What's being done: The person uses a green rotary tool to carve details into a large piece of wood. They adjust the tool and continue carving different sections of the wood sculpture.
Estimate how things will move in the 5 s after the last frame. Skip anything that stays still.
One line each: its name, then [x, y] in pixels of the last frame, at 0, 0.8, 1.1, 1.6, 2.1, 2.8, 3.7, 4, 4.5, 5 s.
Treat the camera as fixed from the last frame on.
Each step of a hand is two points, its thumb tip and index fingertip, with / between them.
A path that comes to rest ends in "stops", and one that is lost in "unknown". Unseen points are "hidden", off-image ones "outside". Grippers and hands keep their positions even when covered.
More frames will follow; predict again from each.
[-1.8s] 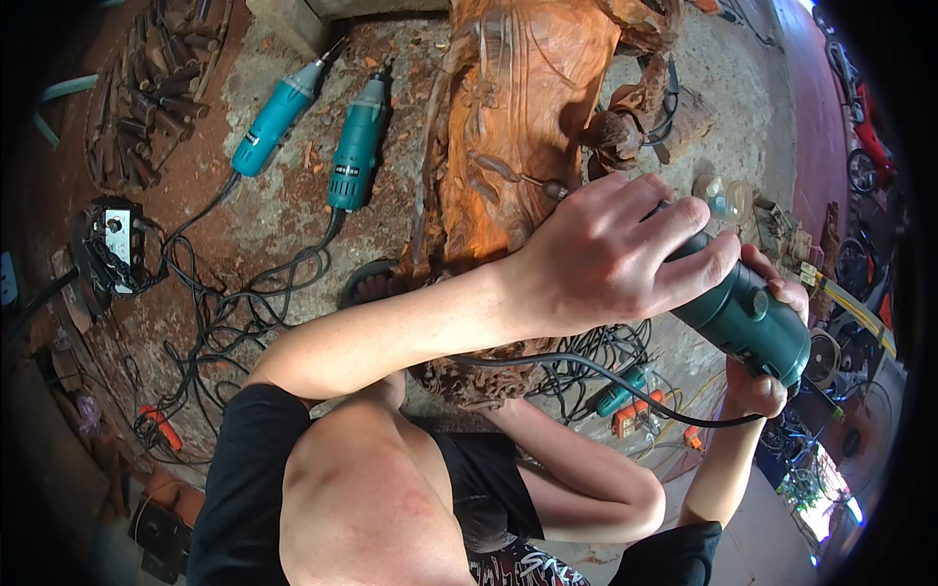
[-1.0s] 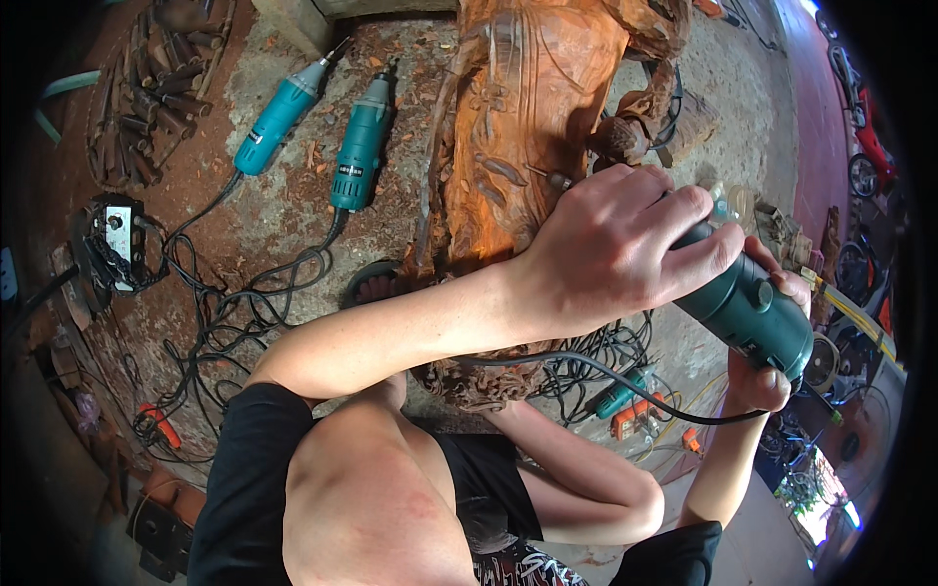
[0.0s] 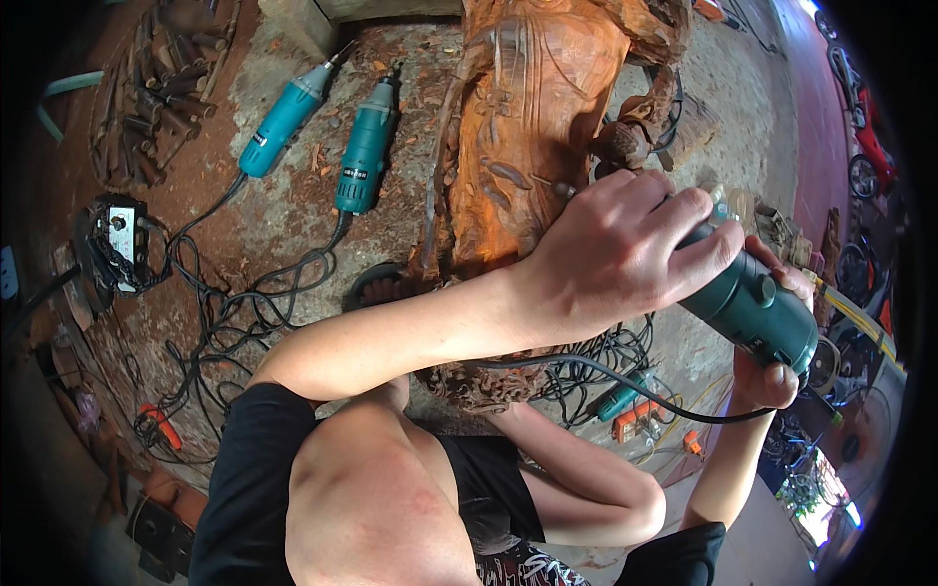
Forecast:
dark green rotary carving tool: [714, 278] [639, 386] [647, 371] [621, 404] [522, 453] [559, 434] [642, 420] [649, 410] [643, 413] [640, 420]
left hand: [684, 244]/[734, 231] [649, 344]/[679, 353] [647, 323]/[678, 332] [639, 368]/[661, 382] [572, 399]/[574, 430] [595, 394]/[613, 409] [664, 393]/[679, 414] [667, 380]/[682, 401] [662, 372]/[679, 395] [656, 378]/[675, 398]
right hand: [773, 381]/[775, 258] [622, 497]/[693, 414] [640, 504]/[705, 399] [569, 541]/[670, 454] [501, 488]/[531, 524] [545, 536]/[591, 499] [597, 558]/[701, 486] [601, 548]/[706, 474] [596, 550]/[700, 471] [590, 560]/[693, 481]

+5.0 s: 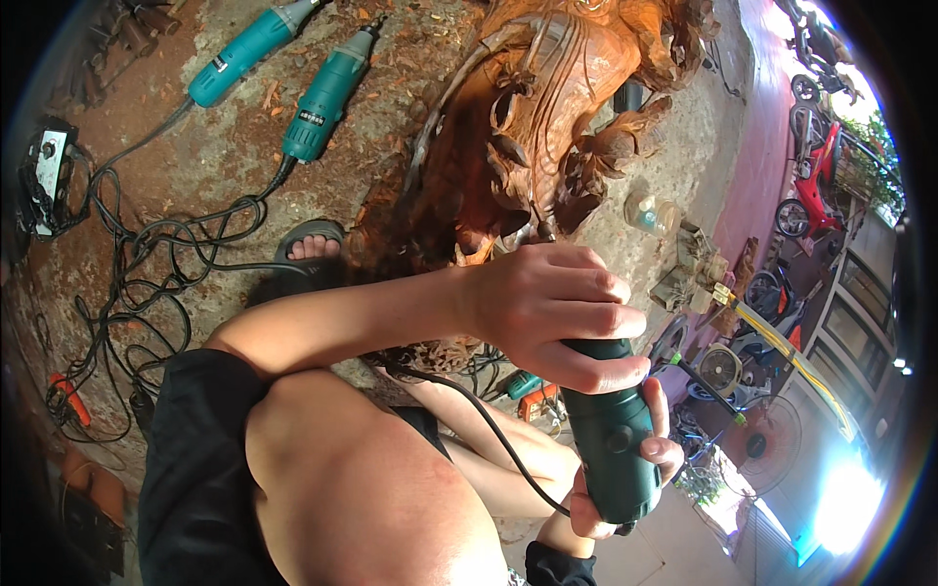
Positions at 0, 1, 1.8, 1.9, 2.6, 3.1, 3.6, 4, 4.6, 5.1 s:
dark green rotary carving tool: [601, 390] [588, 388] [581, 391] [578, 396] [559, 427] [531, 422] [532, 424] [527, 427] stops
left hand: [613, 353]/[635, 370] [604, 327]/[621, 363] [596, 334]/[616, 363] [595, 342]/[615, 368] [584, 371]/[602, 396] [570, 376]/[586, 387] [578, 361]/[585, 389] [574, 365]/[583, 391] [549, 364]/[565, 390] [548, 356]/[566, 384]
right hand: [570, 522]/[646, 445] [539, 517]/[619, 449] [542, 504]/[606, 450] [529, 515]/[602, 456] [503, 532]/[568, 488] [478, 510]/[514, 473] [490, 501]/[538, 487] [489, 515]/[532, 493] [495, 523]/[558, 477] [514, 545]/[562, 464]

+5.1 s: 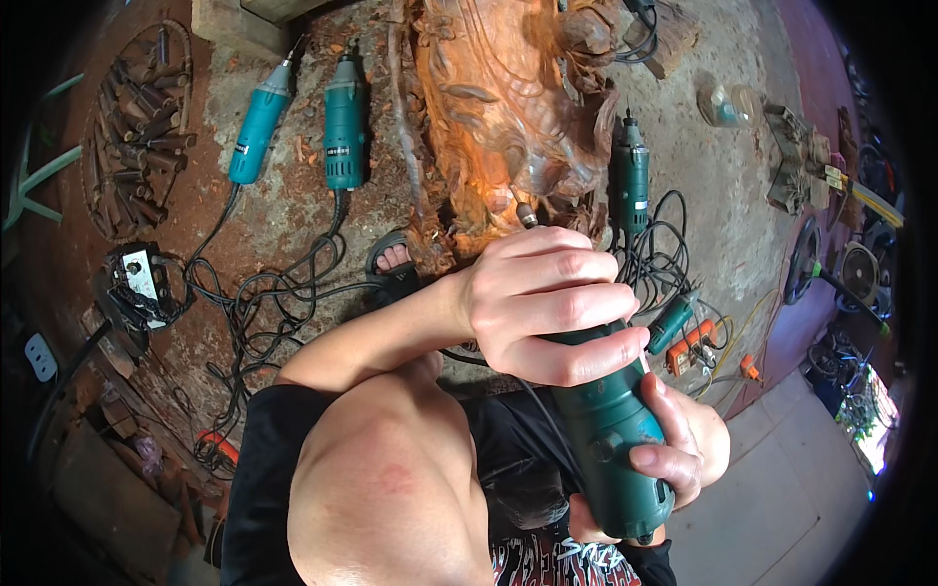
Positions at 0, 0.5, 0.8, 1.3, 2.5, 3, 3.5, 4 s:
dark green rotary carving tool: [595, 390] [598, 392] [595, 394] [587, 405] [598, 362] [595, 349] [592, 361] [593, 350]
left hand: [624, 302]/[636, 332] [634, 312]/[642, 342] [633, 312]/[638, 342] [629, 320]/[638, 353] [622, 307]/[643, 315] [628, 290]/[646, 296] [618, 312]/[639, 311] [619, 298]/[635, 298]
right hand: [585, 538]/[652, 435] [573, 533]/[639, 468] [570, 520]/[581, 534] [645, 444]/[672, 415] [612, 435]/[633, 425] [586, 437]/[630, 414] [601, 419]/[627, 421] [608, 418]/[621, 415]

